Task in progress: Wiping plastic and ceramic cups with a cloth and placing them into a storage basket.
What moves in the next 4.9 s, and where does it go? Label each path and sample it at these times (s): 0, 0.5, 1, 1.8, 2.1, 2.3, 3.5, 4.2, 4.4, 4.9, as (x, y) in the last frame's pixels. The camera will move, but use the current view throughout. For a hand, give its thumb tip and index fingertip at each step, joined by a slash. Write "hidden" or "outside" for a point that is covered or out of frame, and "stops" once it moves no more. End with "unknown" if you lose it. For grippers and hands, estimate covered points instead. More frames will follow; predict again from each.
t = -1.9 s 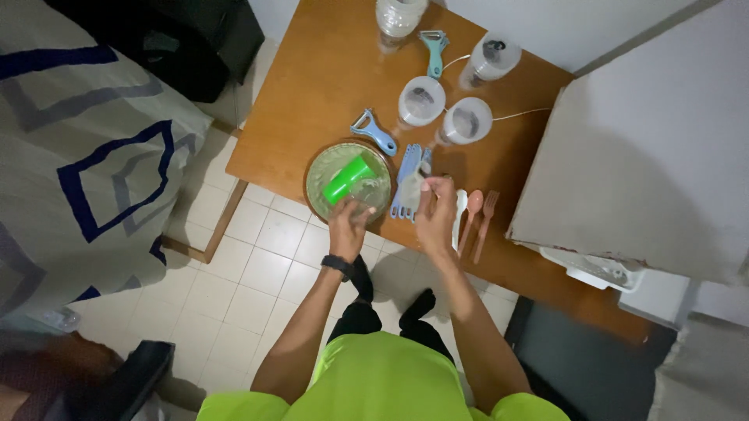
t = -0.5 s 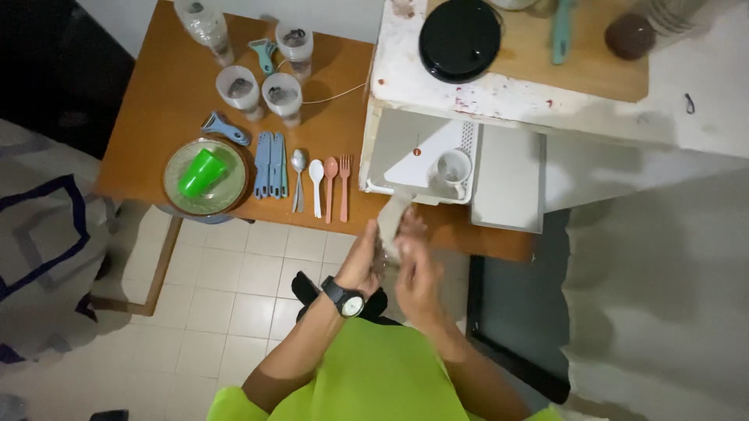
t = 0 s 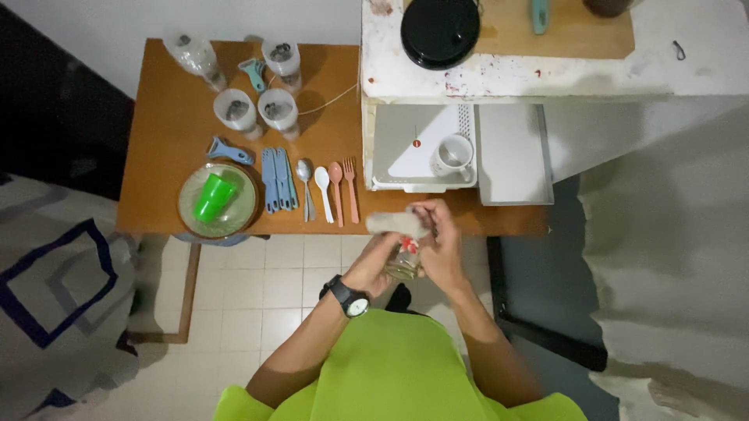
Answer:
clear cup with red and green print: (406, 254) (373, 241) (366, 219) (373, 211) (371, 211) (372, 213) (382, 234) (382, 238) (382, 240) (392, 236)
beige wiping cloth: (396, 223) (370, 210) (352, 213) (374, 212) (370, 210) (372, 203) (392, 211) (373, 211) (385, 197) (404, 201)
left hand: (405, 229)/(419, 226) (363, 213)/(382, 216) (365, 204)/(382, 205) (363, 188)/(391, 199) (361, 191)/(383, 192) (384, 202)/(395, 198) (370, 202)/(391, 211) (361, 192)/(398, 197) (377, 207)/(396, 217) (386, 208)/(405, 219)
right hand: (420, 225)/(414, 208) (389, 215)/(386, 205) (362, 240)/(358, 213) (399, 239)/(377, 230) (388, 238)/(373, 223) (397, 213)/(391, 188) (397, 221)/(393, 204) (374, 245)/(364, 222) (398, 223)/(391, 204) (415, 217)/(414, 194)

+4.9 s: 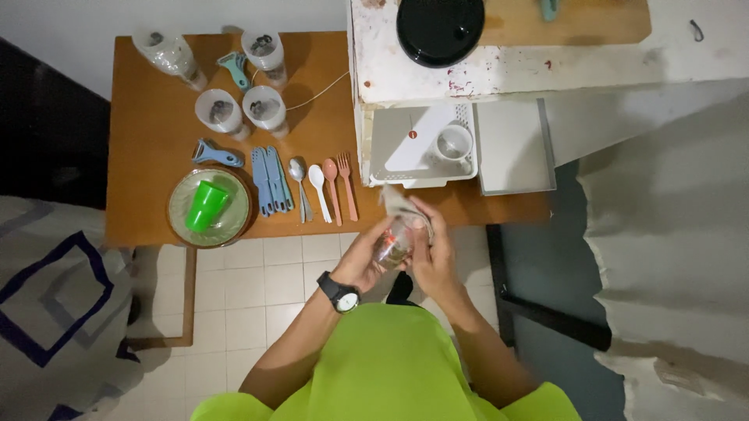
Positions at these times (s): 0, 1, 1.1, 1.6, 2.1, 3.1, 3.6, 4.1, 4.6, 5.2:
clear cup with red and green print: (394, 243) (382, 235) (383, 235) (380, 227) (384, 226) (359, 227) (357, 228) (359, 230) (370, 245) (340, 227)
beige wiping cloth: (405, 209) (391, 245) (396, 249) (394, 245) (393, 236) (391, 221) (386, 218) (374, 224) (384, 210) (360, 222)
left hand: (387, 216)/(406, 224) (382, 211)/(378, 201) (381, 215)/(373, 195) (374, 216)/(383, 190) (385, 215)/(391, 198) (334, 202)/(368, 202) (353, 206)/(366, 206) (344, 204)/(368, 214) (362, 218)/(379, 221) (320, 213)/(336, 199)
right hand: (417, 225)/(415, 201) (383, 276)/(375, 264) (384, 270)/(382, 249) (391, 261)/(385, 240) (387, 260)/(375, 248) (378, 249)/(374, 224) (386, 238)/(383, 219) (375, 258)/(366, 217) (401, 206)/(388, 205) (334, 250)/(343, 223)

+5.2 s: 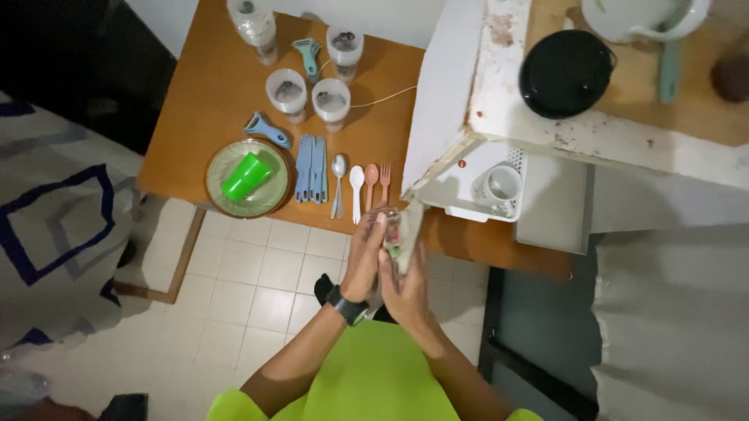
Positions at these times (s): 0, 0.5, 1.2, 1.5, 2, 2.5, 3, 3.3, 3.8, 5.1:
clear cup with red and green print: (392, 234) (346, 248) (242, 238) (236, 241) (279, 235) (426, 244) (509, 238) (514, 199) (468, 196) (464, 173)
beige wiping cloth: (410, 234) (342, 222) (288, 212) (268, 187) (259, 189) stops
white plastic storage basket: (474, 181) (474, 181) (474, 181) (474, 181) (474, 181) (474, 181) (463, 176) (470, 185) (466, 207) (464, 200)
left hand: (380, 216)/(391, 206) (326, 220)/(350, 233) (198, 221)/(223, 219) (195, 222)/(216, 224) (240, 206)/(269, 212) (395, 213)/(399, 227) (448, 195)/(452, 193) (449, 213)/(448, 209) (441, 247)/(440, 249) (440, 230)/(442, 231)
right hand: (383, 255)/(394, 230) (338, 235)/(328, 214) (282, 187)/(291, 188) (257, 186)/(266, 173) (273, 220)/(275, 209) (436, 238)/(441, 223) (517, 241)/(542, 228) (520, 211)/(549, 189) (469, 200)/(489, 180) (492, 244)/(499, 230)

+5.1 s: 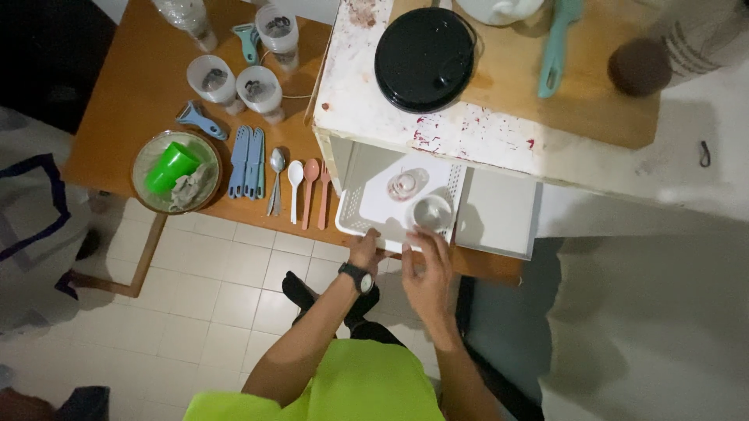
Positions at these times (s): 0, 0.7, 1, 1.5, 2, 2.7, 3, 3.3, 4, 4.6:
beige wiping cloth: (191, 187) (191, 187) (191, 187) (191, 187) (191, 187) (155, 159) (169, 185) (231, 236) (280, 261) (313, 246)
green plastic cup: (172, 167) (172, 167) (172, 167) (160, 157) (140, 152) (140, 175) (169, 208) (241, 233) (292, 264) (273, 251)
white plastic storage basket: (401, 199) (391, 182) stops
left hand: (375, 230)/(379, 230) (365, 215)/(365, 212) (223, 220)/(216, 208) (140, 174)/(118, 149) (127, 159)/(92, 134) (85, 159)/(125, 156) (120, 194)/(156, 187) (204, 247)/(216, 220) (254, 253)/(294, 243) (253, 251)/(267, 226)
right hand: (404, 250)/(410, 236) (373, 267)/(371, 255) (258, 243)/(250, 231) (152, 144)/(149, 127) (139, 130)/(143, 113) (104, 196)/(106, 194) (114, 232)/(121, 234) (199, 275)/(212, 254) (269, 300)/(256, 292) (282, 275)/(288, 256)

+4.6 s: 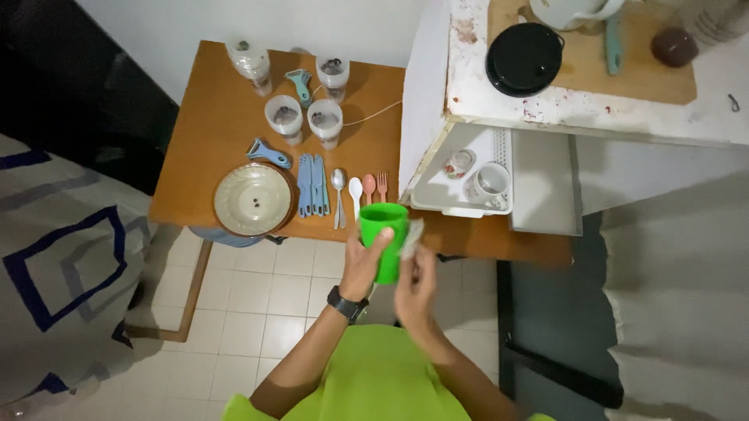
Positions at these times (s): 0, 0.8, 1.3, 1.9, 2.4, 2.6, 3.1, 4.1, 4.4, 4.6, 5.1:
beige wiping cloth: (412, 239) (434, 215) (407, 237) (403, 230) (407, 228) (413, 219) (430, 231) (392, 246) (413, 215) (423, 225) (430, 231)
green plastic cup: (384, 242) (409, 245) (403, 243) (398, 241) (396, 238) (400, 244) (397, 241) (381, 226) (395, 243) (397, 250) (405, 249)
left hand: (389, 233)/(387, 216) (401, 216)/(414, 202) (408, 223)/(414, 210) (389, 210)/(416, 206) (386, 210)/(409, 203) (381, 209)/(415, 208) (400, 217)/(388, 196) (364, 198)/(395, 208) (412, 227)/(391, 201) (402, 223)/(384, 190) (388, 219)/(416, 212)
right hand: (405, 256)/(406, 241) (417, 249)/(420, 224) (414, 263)/(426, 226) (411, 248)/(424, 214) (400, 256)/(413, 226) (416, 252)/(418, 225) (402, 260)/(424, 225) (419, 267)/(407, 247) (421, 235)/(418, 218) (423, 236)/(413, 219) (426, 246)/(429, 224)

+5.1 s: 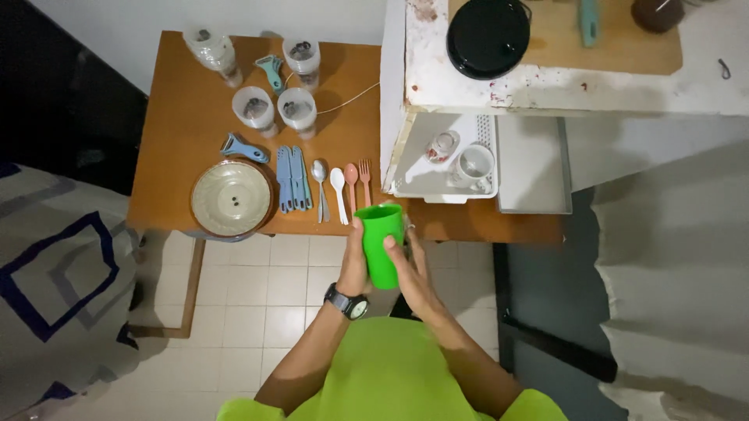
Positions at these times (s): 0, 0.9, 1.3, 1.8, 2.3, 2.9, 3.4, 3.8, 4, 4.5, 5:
beige wiping cloth: (406, 225) (402, 226) (406, 270) (399, 273) (393, 276) hidden hidden hidden (407, 264) (418, 263) (420, 266)
green plastic cup: (383, 244) (389, 261) (392, 233) (388, 234) (373, 233) (388, 236) (389, 237) (390, 239) (379, 227) (392, 225) (396, 229)
left hand: (353, 220)/(386, 209) (407, 249)/(411, 221) (376, 207)/(379, 204) (370, 210)/(363, 195) (366, 206)/(363, 199) (379, 209)/(378, 192) (382, 220)/(377, 198) (388, 227)/(379, 205) (366, 216)/(359, 188) (372, 222)/(365, 193) (383, 225)/(377, 194)
right hand: (394, 245)/(401, 220) (412, 255)/(407, 236) (399, 281)/(393, 243) (407, 282)/(391, 256) (393, 284)/(384, 256) (385, 286)/(382, 246) (381, 294)/(391, 245) (383, 292)/(393, 245) (411, 279)/(400, 251) (417, 281)/(412, 244) (430, 281)/(414, 242)

